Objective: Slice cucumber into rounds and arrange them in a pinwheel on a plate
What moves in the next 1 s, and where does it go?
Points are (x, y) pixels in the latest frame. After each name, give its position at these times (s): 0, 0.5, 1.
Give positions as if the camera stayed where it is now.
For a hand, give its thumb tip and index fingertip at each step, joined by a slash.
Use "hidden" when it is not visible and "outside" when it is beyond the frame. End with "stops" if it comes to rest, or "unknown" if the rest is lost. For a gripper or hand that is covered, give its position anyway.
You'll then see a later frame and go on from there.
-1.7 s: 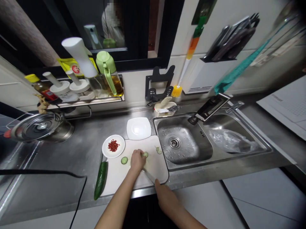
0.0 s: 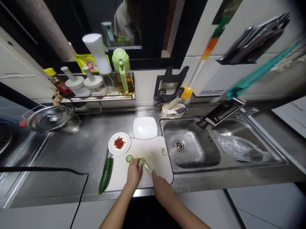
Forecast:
kitchen knife: (149, 169) (149, 168) (153, 177)
right hand: (160, 183)/(153, 172) (159, 183)/(153, 172) (168, 194)/(160, 181)

